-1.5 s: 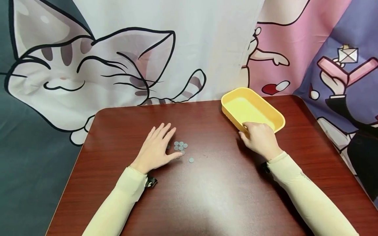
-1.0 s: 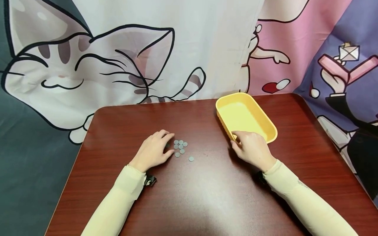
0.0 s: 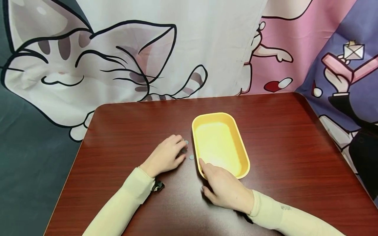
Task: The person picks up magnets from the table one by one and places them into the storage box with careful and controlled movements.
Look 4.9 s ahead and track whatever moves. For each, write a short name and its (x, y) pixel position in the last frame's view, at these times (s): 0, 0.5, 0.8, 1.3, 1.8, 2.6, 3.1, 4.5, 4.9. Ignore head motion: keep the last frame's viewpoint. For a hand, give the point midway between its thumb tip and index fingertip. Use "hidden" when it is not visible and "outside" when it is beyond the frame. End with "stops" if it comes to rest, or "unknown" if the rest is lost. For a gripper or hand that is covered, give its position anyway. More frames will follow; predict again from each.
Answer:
small gray disc magnet: (191, 157) (191, 157) (190, 157) (188, 156) hidden hidden hidden (216, 164) (216, 164)
left hand: (184, 151) (189, 158) (189, 157) (186, 155) (185, 144) (215, 160) (218, 163) (209, 156) (186, 142)
right hand: (202, 175) (198, 183) (214, 156) (236, 126) (228, 138) (233, 136) (233, 137) stops

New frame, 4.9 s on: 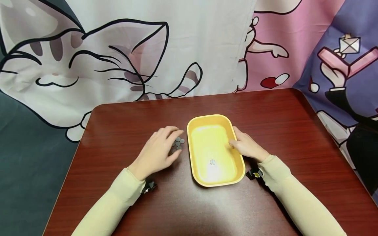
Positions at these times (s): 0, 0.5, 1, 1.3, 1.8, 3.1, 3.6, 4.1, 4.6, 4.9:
left hand: (180, 141) (170, 140) (168, 140) (166, 142) (165, 141) (175, 143) (199, 147) (206, 155) (208, 160) (208, 161)

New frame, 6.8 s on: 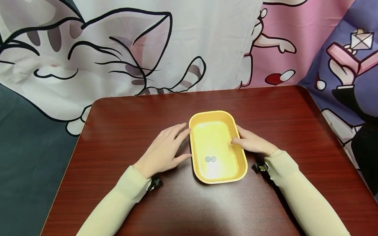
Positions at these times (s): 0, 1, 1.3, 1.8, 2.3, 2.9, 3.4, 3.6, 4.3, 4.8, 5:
left hand: (190, 143) (178, 150) (177, 149) (177, 149) (178, 148) (177, 147) (182, 146) (185, 144) (203, 142) (209, 146) (209, 147)

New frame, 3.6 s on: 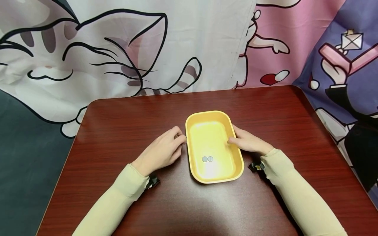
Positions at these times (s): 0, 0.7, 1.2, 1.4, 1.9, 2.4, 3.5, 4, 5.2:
left hand: (181, 144) (199, 142) (205, 146) (206, 147) (205, 150) (206, 150) (207, 150) (192, 142) (170, 142)

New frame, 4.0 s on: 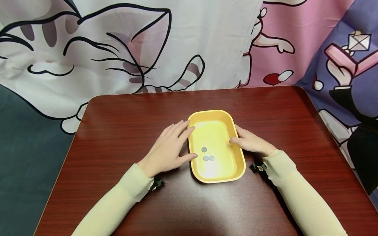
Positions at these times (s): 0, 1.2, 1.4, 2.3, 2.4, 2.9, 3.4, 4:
left hand: (194, 141) (171, 140) (172, 141) (169, 142) (169, 143) (171, 142) (182, 139) (206, 138)

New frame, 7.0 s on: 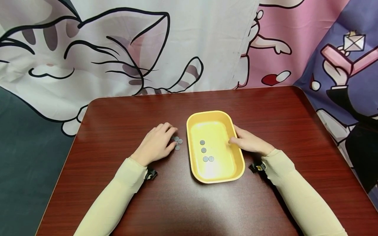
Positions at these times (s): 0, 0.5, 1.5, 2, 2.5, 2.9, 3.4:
left hand: (175, 137) (171, 138) (167, 140) (172, 142) (196, 154) (212, 165) (213, 170)

